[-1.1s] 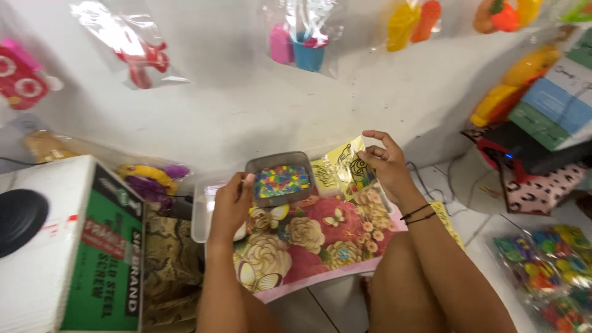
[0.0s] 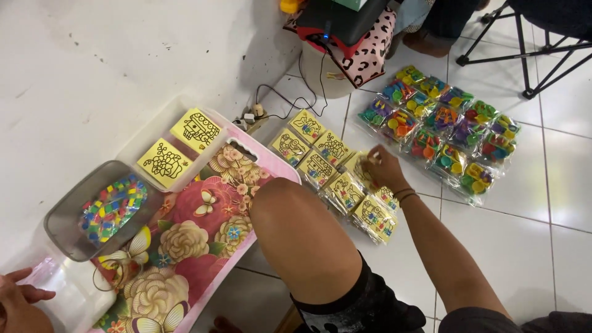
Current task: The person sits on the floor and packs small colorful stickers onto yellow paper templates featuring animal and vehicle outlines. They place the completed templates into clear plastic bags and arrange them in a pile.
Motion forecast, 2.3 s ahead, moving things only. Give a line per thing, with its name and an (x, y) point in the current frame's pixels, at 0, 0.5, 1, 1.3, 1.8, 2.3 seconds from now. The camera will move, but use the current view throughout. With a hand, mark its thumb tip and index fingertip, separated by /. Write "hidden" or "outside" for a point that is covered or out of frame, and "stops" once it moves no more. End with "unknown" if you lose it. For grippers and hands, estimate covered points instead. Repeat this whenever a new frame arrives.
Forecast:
yellow template in a clear plastic bag: (364, 171) (350, 182) (343, 181) (340, 179) (345, 195) hidden
left hand: outside/(25, 272) (36, 254)/(58, 265) (57, 248)/(73, 255) (58, 251)/(74, 255) (52, 260)/(52, 253) (59, 296)/(56, 288)
right hand: (362, 164)/(371, 158) (346, 187)/(355, 174) (340, 187)/(342, 182) (342, 184)/(341, 179) (292, 119)/(289, 115) (101, 228)/(90, 224)

